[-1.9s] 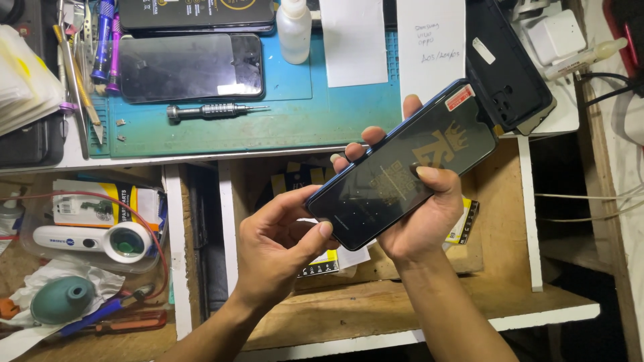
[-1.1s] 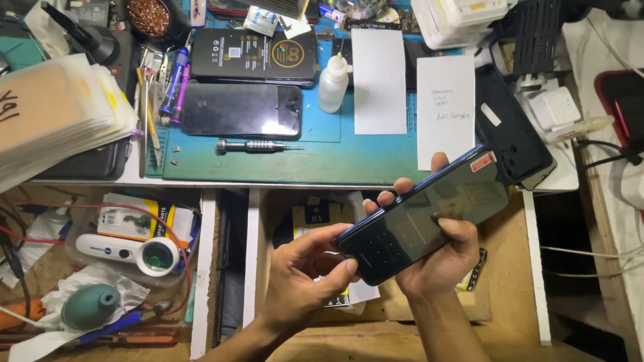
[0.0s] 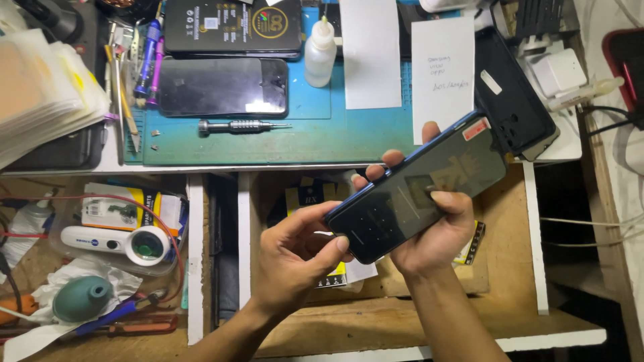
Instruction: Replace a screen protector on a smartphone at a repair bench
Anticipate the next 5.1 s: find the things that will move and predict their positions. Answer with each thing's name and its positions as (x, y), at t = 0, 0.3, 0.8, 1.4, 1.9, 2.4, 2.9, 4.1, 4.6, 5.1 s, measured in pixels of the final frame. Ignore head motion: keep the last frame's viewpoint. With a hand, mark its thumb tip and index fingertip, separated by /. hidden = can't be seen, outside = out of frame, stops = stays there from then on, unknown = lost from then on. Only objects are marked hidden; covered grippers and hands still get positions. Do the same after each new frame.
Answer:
blue smartphone with gold crown print: (416, 187) (413, 183) (414, 182) (416, 193) (414, 197) (412, 201) (410, 198) (413, 200) stops
clear screen protector with red tab: (419, 185) (416, 181) (417, 180) (419, 190) (417, 195) (414, 199) (413, 196) (416, 198) stops
left hand: (346, 244)/(340, 207) (343, 235)/(337, 201) (344, 236)/(338, 202) (346, 247)/(342, 212) (343, 247)/(341, 213) (338, 247)/(334, 215) (337, 244)/(327, 210) (341, 246)/(333, 213) (341, 245)/(332, 211) (344, 250)/(337, 216)
right hand: (438, 194)/(428, 131) (432, 187)/(421, 126) (435, 186)/(422, 126) (440, 198)/(431, 135) (435, 203)/(428, 136) (435, 208)/(425, 140) (440, 206)/(423, 138) (442, 206)/(423, 139) (443, 204)/(423, 140) (445, 211)/(429, 144)

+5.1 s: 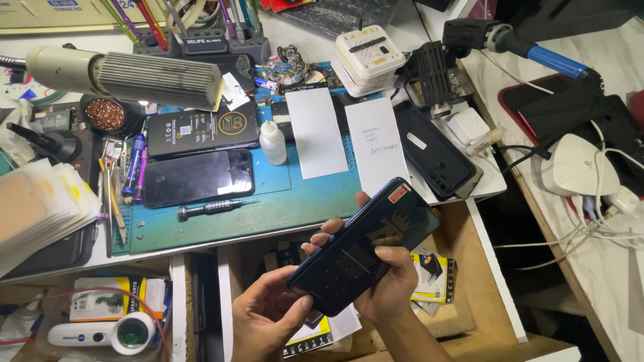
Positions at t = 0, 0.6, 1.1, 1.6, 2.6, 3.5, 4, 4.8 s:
right hand: (379, 251)/(361, 198) (378, 253)/(362, 198) (377, 248)/(362, 197) (376, 248)/(353, 195) (378, 251)/(358, 198) (375, 247)/(361, 200) (369, 243)/(357, 197) (371, 261)/(362, 200)

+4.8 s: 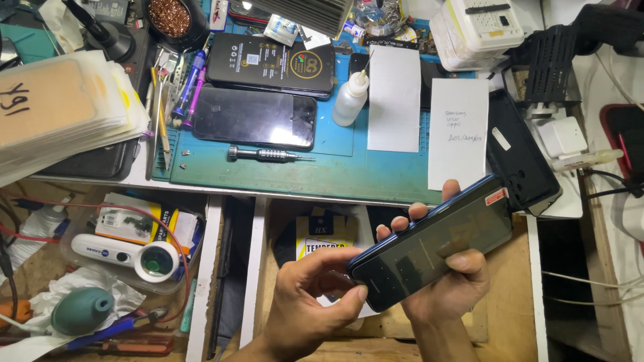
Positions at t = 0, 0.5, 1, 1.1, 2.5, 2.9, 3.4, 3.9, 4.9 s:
blue smartphone with gold crown print: (430, 243) (432, 243) (430, 241) (430, 241) (409, 207) (387, 224) (377, 227) (382, 223) (376, 180)
clear screen protector with red tab: (433, 241) (439, 241) (438, 240) (438, 240) (359, 188) (328, 228) (363, 223) (331, 225) hidden
left hand: (364, 290)/(368, 256) (362, 287)/(364, 254) (363, 285)/(363, 251) (363, 286)/(363, 252) (315, 217)/(317, 202) (299, 226)/(307, 207) (320, 267)/(330, 230) (336, 261)/(325, 264) (356, 202)/(356, 206)
right hand: (450, 258)/(450, 187) (455, 254)/(455, 188) (456, 250)/(455, 186) (456, 250)/(454, 186) (420, 217)/(427, 172) (437, 246)/(385, 186) (387, 226)/(376, 189) (458, 212)/(378, 196) (447, 203)/(425, 172)

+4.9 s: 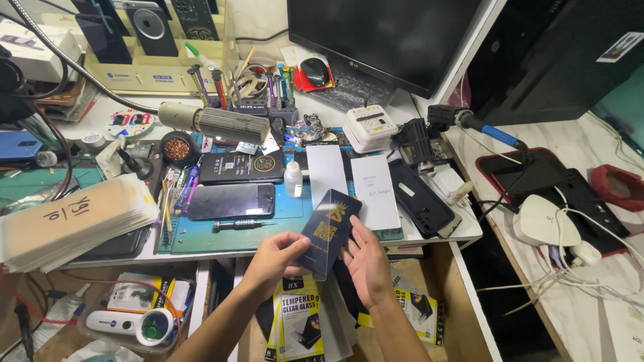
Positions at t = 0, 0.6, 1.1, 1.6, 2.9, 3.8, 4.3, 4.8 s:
clear screen protector with red tab: hidden (301, 224) (308, 256) (341, 252) (345, 247) (344, 240) stops
clear screen protector with white tab: hidden hidden hidden (326, 289) (354, 281) (353, 272) (354, 272) (358, 272)
left hand: (307, 242)/(309, 246) (302, 240)/(294, 247) (288, 284)/(292, 282) (181, 218)/(202, 204) (328, 292)/(323, 267) (330, 286)/(320, 262) stops
right hand: (362, 227)/(353, 215) (354, 230)/(346, 217) (324, 257)/(314, 224) (396, 237)/(341, 220) (355, 254)/(340, 222) (411, 244)/(348, 211) (360, 255)/(349, 211) (351, 251)/(347, 213)

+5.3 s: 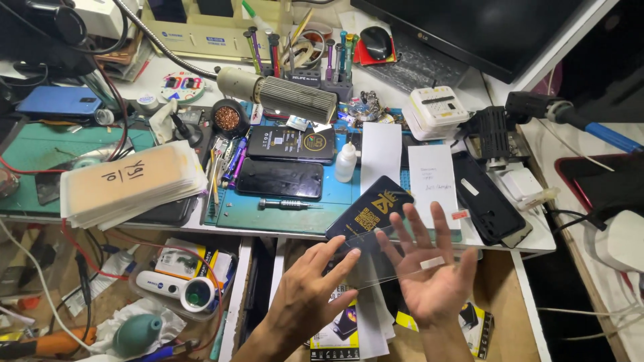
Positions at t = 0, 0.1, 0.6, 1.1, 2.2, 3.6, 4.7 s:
clear screen protector with red tab: (423, 231) (448, 229) (505, 236) (402, 244) (276, 251) (327, 261) (362, 265)
clear screen protector with white tab: (390, 255) (390, 256) (375, 214) stops
yellow HX tempered glass package: (465, 324) (465, 324) (465, 324) (465, 324) (446, 294) (363, 316) (381, 321)
left hand: (355, 293)/(356, 253) (354, 293)/(355, 256) (365, 254)/(355, 224) (387, 286)/(383, 244) (313, 260)/(304, 255) (324, 279)/(271, 215) (340, 269)/(352, 260)
right hand: (474, 250)/(434, 205) (503, 248)/(455, 209) (549, 261)/(514, 219) (462, 243)/(395, 218) (453, 327)/(456, 259) (376, 288)/(334, 241) (399, 258)/(352, 232)

